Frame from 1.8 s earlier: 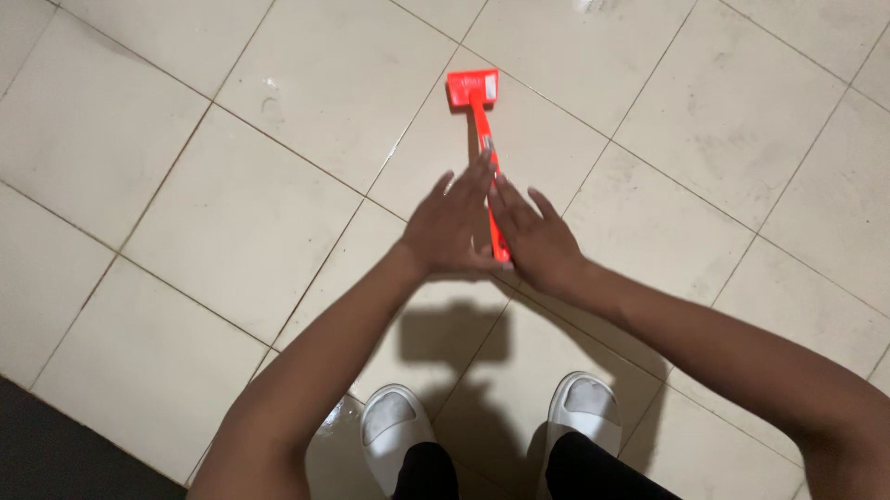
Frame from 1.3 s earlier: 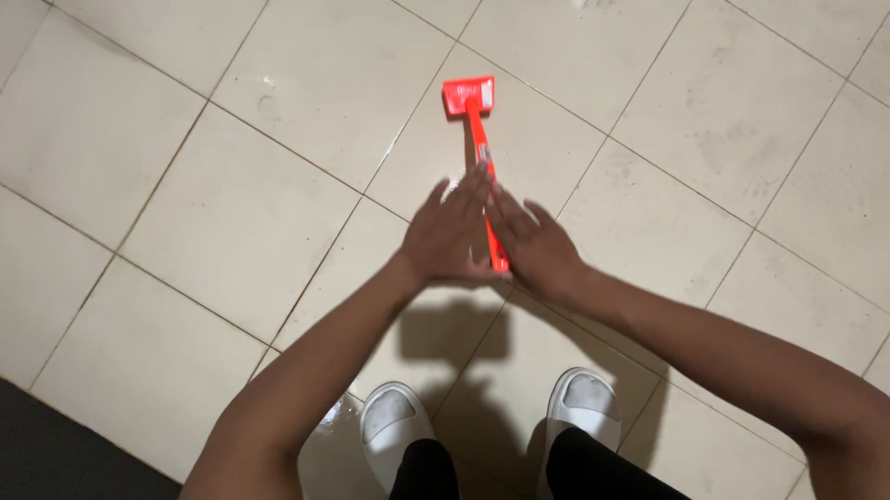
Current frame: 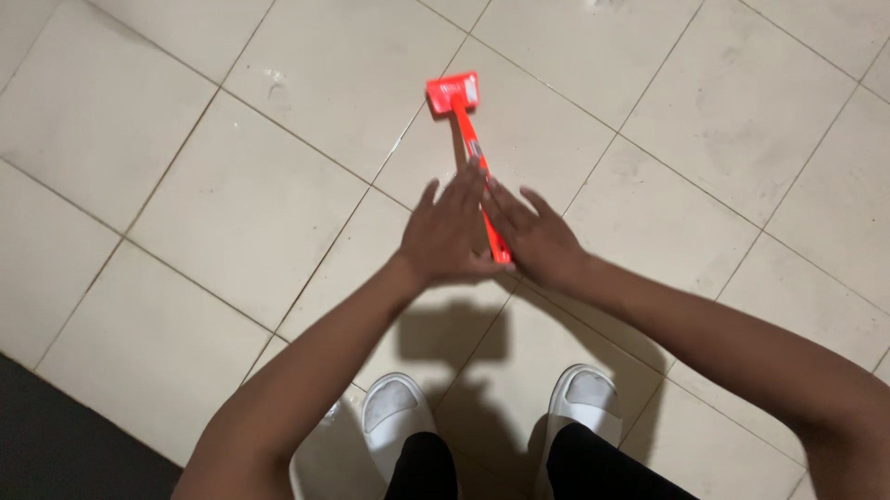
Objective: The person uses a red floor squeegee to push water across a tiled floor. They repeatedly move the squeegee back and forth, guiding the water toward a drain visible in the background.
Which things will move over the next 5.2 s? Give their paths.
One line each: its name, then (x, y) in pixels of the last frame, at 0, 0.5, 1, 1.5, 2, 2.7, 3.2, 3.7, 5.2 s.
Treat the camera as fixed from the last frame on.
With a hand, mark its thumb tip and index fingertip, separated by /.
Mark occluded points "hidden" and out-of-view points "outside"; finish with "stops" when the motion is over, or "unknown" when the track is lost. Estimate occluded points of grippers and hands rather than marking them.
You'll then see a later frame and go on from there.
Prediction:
red floor squeegee: (474, 150) (479, 160) (489, 166) (480, 181) (468, 174) (506, 203) (500, 201) (487, 215) (506, 195)
left hand: (510, 271)/(482, 172) (512, 281)/(484, 178) (509, 264)/(492, 186) (475, 208)/(493, 184) (489, 201)/(487, 176) (474, 220)/(480, 175) (481, 217)/(487, 173) (476, 224)/(479, 188) (469, 226)/(481, 176)
right hand: (506, 260)/(489, 196) (511, 260)/(489, 207) (514, 259)/(498, 215) (503, 261)/(469, 229) (531, 244)/(499, 183) (564, 257)/(525, 207) (550, 253)/(516, 204) (542, 286)/(494, 247) (496, 258)/(499, 206)

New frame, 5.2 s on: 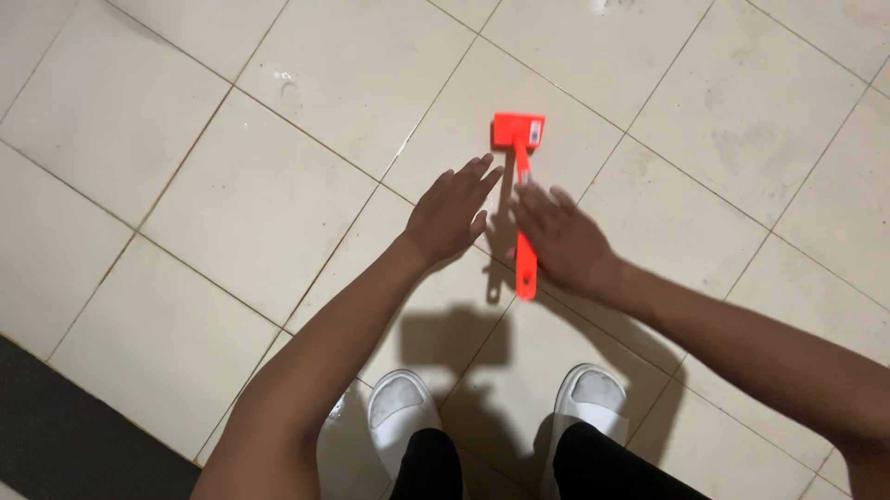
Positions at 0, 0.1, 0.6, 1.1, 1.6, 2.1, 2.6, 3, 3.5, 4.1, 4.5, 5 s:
red floor squeegee: (524, 187) (523, 204) (513, 197) (515, 199) (527, 193) (533, 188) (536, 187) (529, 205) (523, 204) (528, 209) (523, 197) (529, 196)
right hand: (513, 250)/(517, 198) (510, 269)/(511, 218) (500, 268)/(500, 217) (499, 271)/(502, 217) (508, 260)/(514, 209) (517, 254)/(521, 203) (521, 256)/(526, 205) (518, 277)/(519, 230) (514, 276)/(513, 225) (519, 269)/(517, 225) (514, 266)/(511, 217) (515, 263)/(517, 216)

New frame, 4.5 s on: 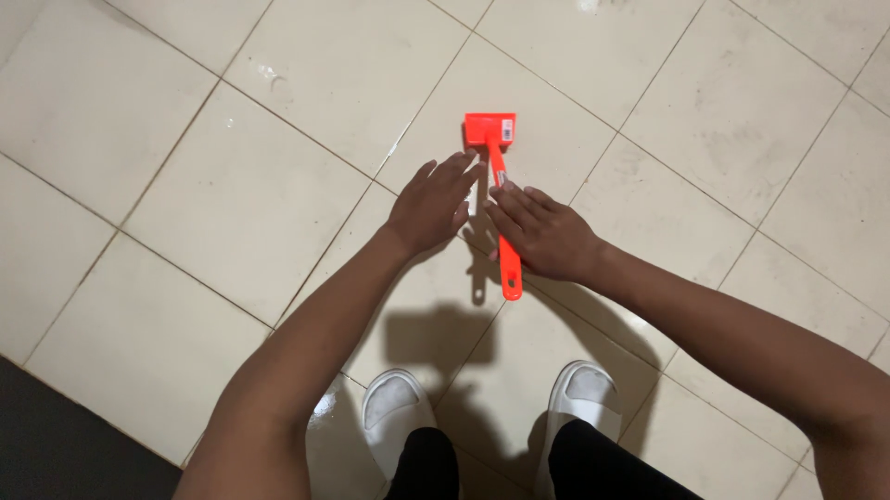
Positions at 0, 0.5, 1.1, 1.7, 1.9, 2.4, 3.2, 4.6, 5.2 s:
red floor squeegee: (502, 185) (508, 185) (486, 215) (507, 207) (526, 178) (532, 174) (540, 185) (502, 201) (511, 220)
right hand: (493, 254)/(491, 205) (494, 251)/(496, 204) (492, 264)/(470, 235) (494, 273)/(494, 227) (506, 240)/(512, 195) (515, 234)/(519, 189) (526, 245)/(524, 205) (504, 267)/(493, 228) (504, 288)/(500, 247)

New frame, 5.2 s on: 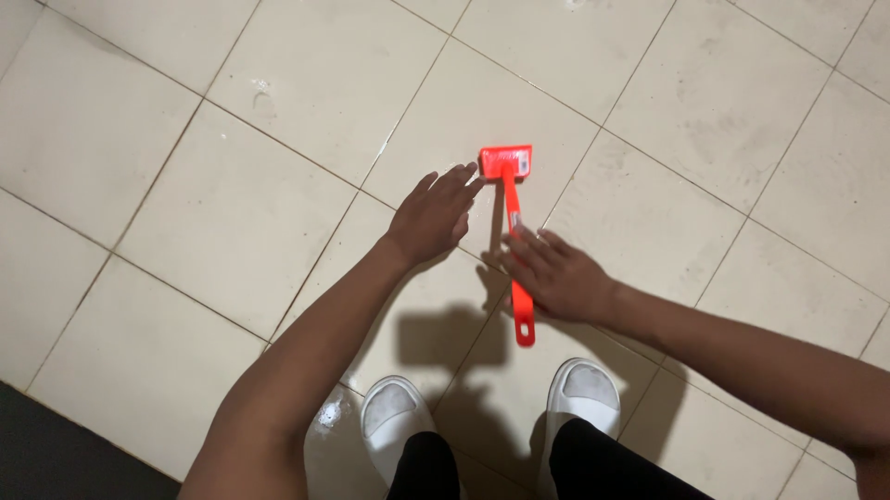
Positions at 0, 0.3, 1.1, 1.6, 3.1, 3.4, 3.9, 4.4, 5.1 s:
red floor squeegee: (516, 222) (543, 192) (540, 223) (543, 206) (504, 261) (533, 204) (534, 207) (511, 221) (567, 180)
left hand: (463, 219)/(480, 178) (462, 219)/(481, 180) (464, 220)/(483, 180) (466, 222)/(486, 181) (463, 220)/(482, 183) (464, 222)/(481, 184) (466, 229)/(485, 190) (467, 232)/(483, 196) (463, 236)/(481, 198)
right hand: (511, 289)/(506, 249) (529, 266)/(528, 223) (529, 289)/(511, 257) (524, 266)/(507, 237) (508, 322)/(485, 301) (528, 257)/(504, 236) (529, 272)/(510, 246) (520, 294)/(486, 273) (553, 242)/(533, 215)

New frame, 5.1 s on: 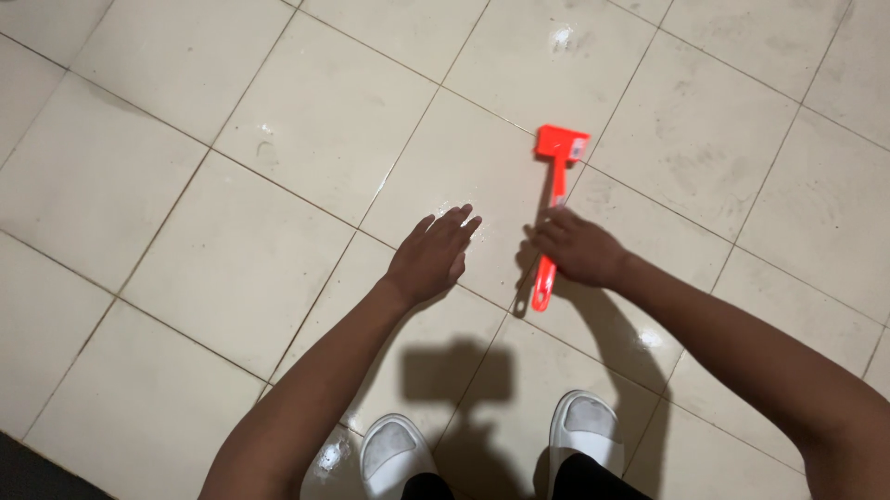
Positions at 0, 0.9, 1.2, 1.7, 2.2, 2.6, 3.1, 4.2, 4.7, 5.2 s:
red floor squeegee: (556, 200) (509, 265) (526, 254) (528, 241) (501, 287) (517, 260) (501, 277) (470, 210) (482, 227) (498, 259)
left hand: (459, 257)/(475, 220) (460, 256)/(475, 223) (460, 258)/(473, 221) (462, 255)/(475, 219) (463, 255)/(479, 217) (460, 256)/(475, 219) (488, 275)/(502, 225) (461, 217)/(457, 184) (466, 247)/(469, 196) (484, 281)/(489, 224)
right hand: (546, 260)/(526, 235) (521, 331)/(491, 312) (524, 313)/(500, 295) (534, 304)/(506, 284) (517, 349)/(496, 340) (523, 325)/(496, 304) (509, 341)/(471, 313) (516, 270)/(488, 234) (509, 301)/(487, 258) (524, 307)/(482, 288)

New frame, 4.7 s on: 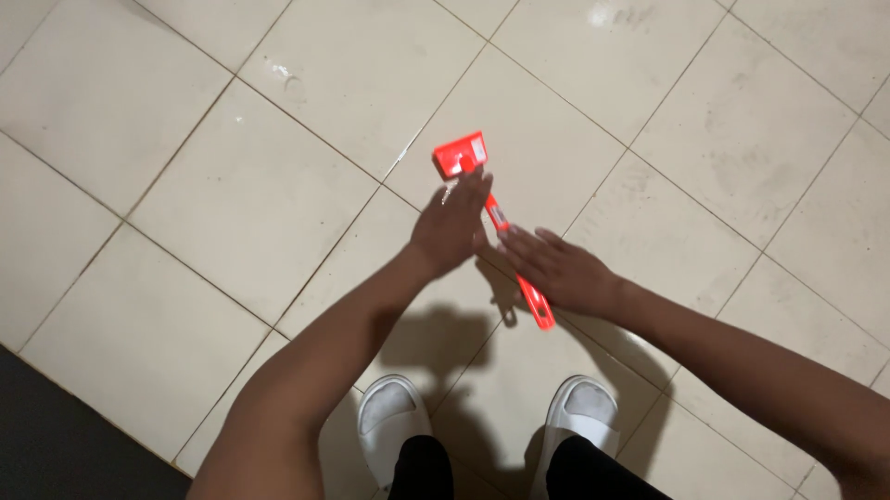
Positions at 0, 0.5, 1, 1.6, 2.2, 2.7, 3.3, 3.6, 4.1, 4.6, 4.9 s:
red floor squeegee: (498, 215) (510, 249) (508, 281) (497, 256) (488, 213) (482, 191) (484, 184) (495, 214) (493, 233) (499, 249) (497, 213)
left hand: (479, 233)/(489, 181) (493, 270)/(506, 212) (499, 288)/(501, 240) (493, 267)/(490, 219) (489, 244)/(505, 203) (495, 225)/(495, 174) (494, 237)/(503, 184) (504, 273)/(511, 220) (493, 291)/(505, 235) (488, 319)/(509, 256) (496, 281)/(511, 222)
right hand: (517, 294)/(500, 248) (531, 302)/(492, 278) (512, 372)/(490, 349) (510, 367)/(478, 325) (525, 313)/(499, 265) (532, 275)/(509, 238) (535, 275)/(514, 232) (537, 303)/(513, 268) (522, 325)/(501, 285) (525, 343)/(498, 309) (529, 309)/(503, 272)

